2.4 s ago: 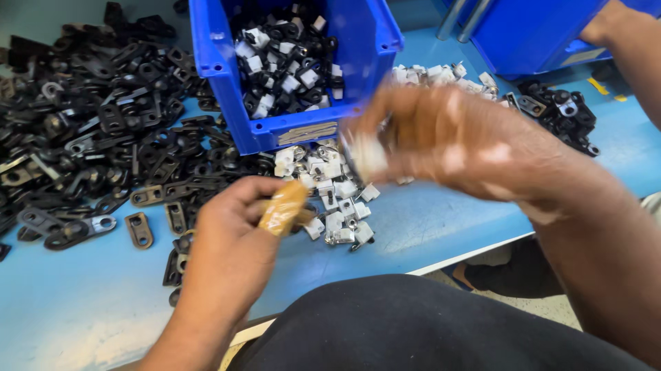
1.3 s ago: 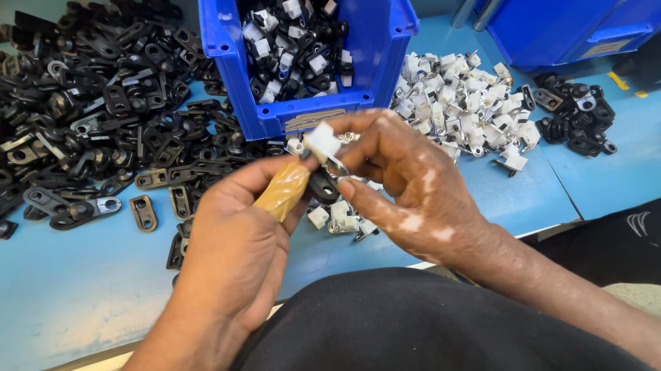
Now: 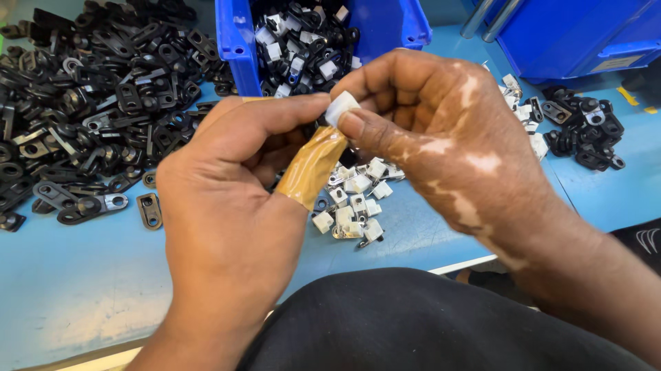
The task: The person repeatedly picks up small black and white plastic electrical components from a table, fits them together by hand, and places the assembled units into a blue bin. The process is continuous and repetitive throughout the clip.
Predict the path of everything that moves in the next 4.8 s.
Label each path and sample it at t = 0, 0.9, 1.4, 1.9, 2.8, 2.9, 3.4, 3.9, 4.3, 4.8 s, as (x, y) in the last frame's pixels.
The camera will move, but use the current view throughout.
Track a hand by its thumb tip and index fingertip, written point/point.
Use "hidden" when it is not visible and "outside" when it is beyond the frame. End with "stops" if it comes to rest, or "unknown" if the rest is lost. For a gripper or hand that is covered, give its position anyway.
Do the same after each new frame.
white plastic block with metal tab: (342, 109) (336, 90) (350, 80) (372, 80) (414, 83) (409, 84) (355, 132) (357, 166) (359, 185) hidden
black oblong plastic plate: (346, 155) (333, 141) (329, 94) (341, 145) (355, 107) (352, 100) (332, 115) (362, 135) (345, 185) hidden
left hand: (330, 140)/(326, 91) (294, 115)/(308, 89) (325, 133)/(315, 73) (342, 106)/(325, 46) (332, 92)/(310, 40) (323, 106)/(298, 63) (311, 117)/(301, 78) (336, 157)/(328, 107) (333, 189)/(328, 160) (288, 181)/(285, 161)
right hand: (339, 124)/(337, 101) (344, 117)/(337, 76) (359, 104)/(345, 72) (353, 125)/(387, 67) (367, 93)/(381, 94) (375, 85)/(379, 87) (347, 173)/(370, 107) (331, 203)/(373, 142) (349, 207)/(367, 167) (352, 124)/(359, 94)

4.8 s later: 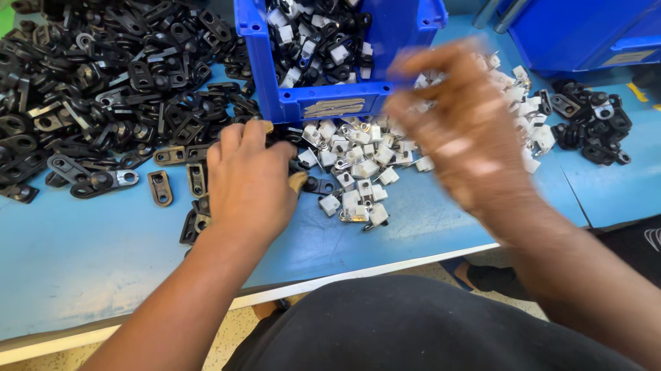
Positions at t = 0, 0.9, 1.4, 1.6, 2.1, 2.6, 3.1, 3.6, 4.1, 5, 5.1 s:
white plastic block with metal tab: hidden (364, 248) (403, 115) (387, 113) (393, 87) (423, 67) (442, 65) (462, 59) (393, 103) (391, 213) (399, 169)
black oblong plastic plate: hidden (285, 199) (331, 160) (352, 147) (395, 136) (386, 133) (387, 106) (379, 91) (370, 75) (379, 214) (382, 163)
left hand: (297, 168)/(294, 147) (257, 189)/(281, 181) (306, 143)/(331, 144) (322, 129)/(350, 136) (361, 116)/(363, 91) (364, 117)/(360, 81) (356, 75)/(353, 59) (390, 60)/(358, 8) (352, 67)/(340, 18) (317, 163)/(299, 120) (284, 176)/(276, 140)
right hand: (366, 108)/(375, 76) (372, 280)/(355, 255) (407, 133)/(402, 118) (403, 138)/(400, 96) (408, 109)/(400, 82) (401, 117)/(442, 64) (412, 88)/(451, 42) (422, 66)/(428, 62) (381, 142)/(413, 75) (376, 226)/(381, 187) (385, 190)/(388, 161)

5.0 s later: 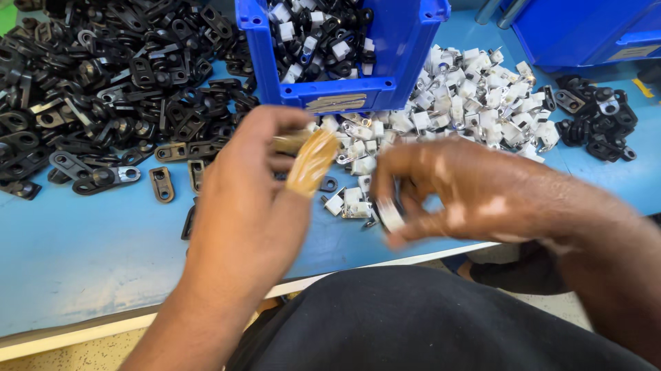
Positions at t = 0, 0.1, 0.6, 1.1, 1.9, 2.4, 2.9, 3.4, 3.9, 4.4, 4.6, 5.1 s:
white plastic block with metal tab: (390, 215) (399, 172) hidden hidden hidden hidden hidden hidden hidden hidden hidden hidden
black oblong plastic plate: (379, 216) (382, 166) hidden hidden hidden hidden hidden hidden hidden hidden hidden hidden
white plastic block with metal tab: hidden hidden hidden hidden (330, 176) (347, 122) (350, 101) (382, 58) (393, 77) (399, 47) (396, 47) (436, 44)
black oblong plastic plate: hidden hidden hidden (286, 160) (310, 191) (316, 144) (345, 139) (371, 102) (367, 130) (363, 92) (363, 95) (374, 66)
left hand: (318, 165)/(300, 122) (284, 178)/(277, 142) (302, 181)/(308, 164) (259, 158)/(258, 140) (292, 192)/(301, 154) (298, 146)/(321, 142) (321, 124)/(326, 96) (356, 100)/(350, 38) (368, 74)/(368, 57) (323, 90)/(331, 81) (332, 103)/(319, 72) (343, 80)/(322, 35)
right hand: (376, 229)/(381, 190) (385, 192)/(388, 164) (340, 206)/(336, 182) (332, 202)/(330, 194) (330, 176)/(335, 163) (353, 138)/(346, 99) (355, 118)/(351, 96) (375, 65)/(366, 34) (386, 121)/(410, 58) (384, 82)/(422, 53) (385, 85)/(419, 42) (400, 65)/(404, 61)

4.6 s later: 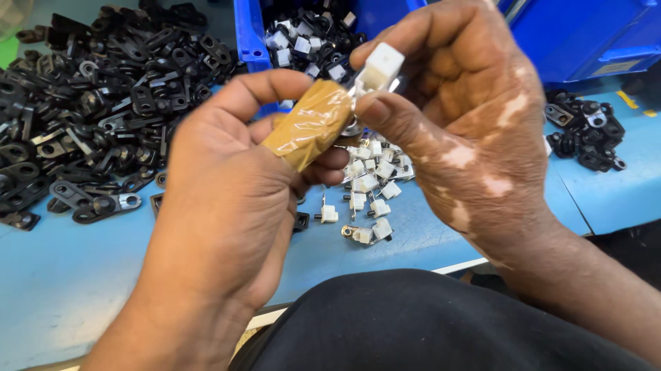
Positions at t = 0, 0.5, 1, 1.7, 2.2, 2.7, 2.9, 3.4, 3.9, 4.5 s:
white plastic block with metal tab: (382, 67) (419, 64) (412, 77) (376, 119) (362, 127) hidden hidden hidden hidden hidden
black oblong plastic plate: (353, 111) (363, 84) (374, 85) (388, 87) (345, 123) hidden hidden hidden hidden hidden
black oblong plastic plate: hidden hidden hidden hidden hidden hidden (301, 180) (303, 147) (329, 135) (318, 137)
left hand: (325, 119)/(311, 90) (334, 98)/(314, 56) (360, 67)/(336, 20) (350, 104)/(341, 72) (265, 114)/(317, 118) (301, 213)/(297, 199) (299, 195)/(297, 174) (278, 127)/(303, 130) (286, 130)/(315, 130) (290, 117)/(309, 122)
right hand: (374, 102)/(404, 62) (387, 83)/(391, 79) (382, 97)/(393, 61) (351, 153)/(400, 83) (337, 173)/(361, 114) (347, 215)/(344, 187) (340, 210)/(327, 195) (339, 139)/(330, 106) (366, 125)/(368, 74) (356, 119)/(347, 86)

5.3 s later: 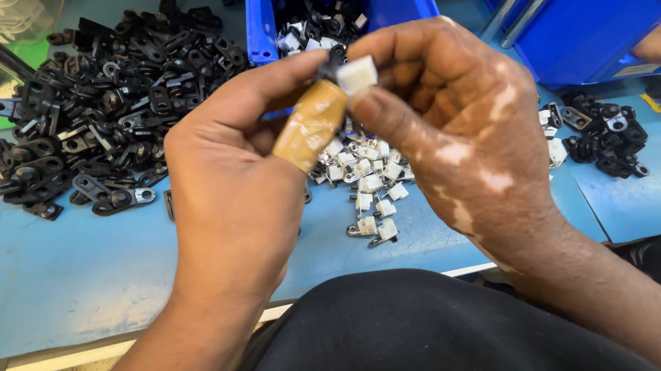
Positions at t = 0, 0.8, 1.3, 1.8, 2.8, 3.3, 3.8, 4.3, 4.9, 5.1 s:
white plastic block with metal tab: (357, 75) hidden (424, 85) (381, 126) (369, 59) hidden hidden hidden hidden hidden
black oblong plastic plate: (332, 70) (379, 83) (367, 93) (356, 101) (364, 48) hidden hidden hidden hidden hidden
white plastic block with metal tab: (367, 226) (367, 226) (367, 226) (367, 226) (367, 226) (349, 216) (380, 211) (374, 187) (384, 185) (377, 193)
black oblong plastic plate: hidden hidden hidden hidden hidden hidden hidden (291, 202) (210, 188) (197, 256)
left hand: (321, 122)/(313, 65) (344, 111)/(335, 73) (357, 72)/(337, 25) (339, 90)/(331, 49) (267, 202)/(251, 181) (292, 238)/(280, 191) (303, 240)/(304, 205) (309, 204)/(304, 178) (213, 210)/(205, 178) (205, 274)/(188, 256)
right hand: (360, 110)/(363, 66) (397, 85)/(432, 50) (368, 86)/(389, 72) (366, 153)/(394, 105) (375, 136)/(398, 50) (354, 230)/(346, 209) (379, 224)/(380, 206) (375, 199)/(373, 185) (392, 208)/(392, 182) (383, 196)/(386, 190)

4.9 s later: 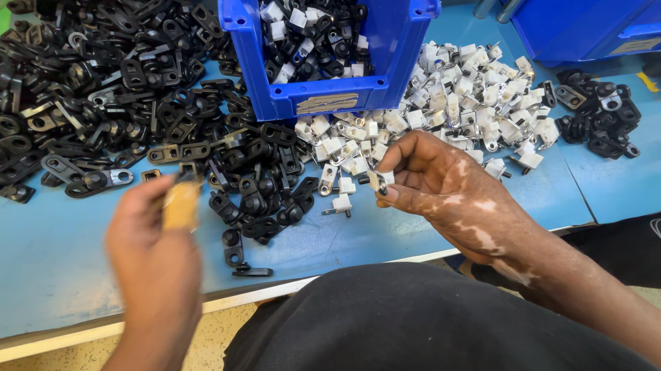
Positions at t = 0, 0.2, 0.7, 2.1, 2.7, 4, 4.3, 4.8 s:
white plastic block with metal tab: (380, 181) (372, 191) (341, 201) (369, 138) hidden hidden hidden hidden
black oblong plastic plate: (186, 178) (175, 251) hidden hidden hidden hidden hidden hidden
black oblong plastic plate: hidden hidden hidden (329, 133) (368, 117) (393, 101) (410, 84) (377, 49)
left hand: (190, 203)/(179, 167) (185, 270)/(165, 251) (255, 247)/(244, 231) (311, 125)/(350, 131) (347, 132)/(345, 62) (366, 72)/(359, 41) (389, 64)/(369, 32) (354, 88)/(335, 49)
right hand: (387, 204)/(389, 175) (378, 192)/(381, 184) (347, 202)/(355, 189) (375, 151)/(370, 111) (375, 104)/(378, 55) (429, 96)/(464, 55) (429, 86)/(444, 67) (382, 124)/(406, 77)

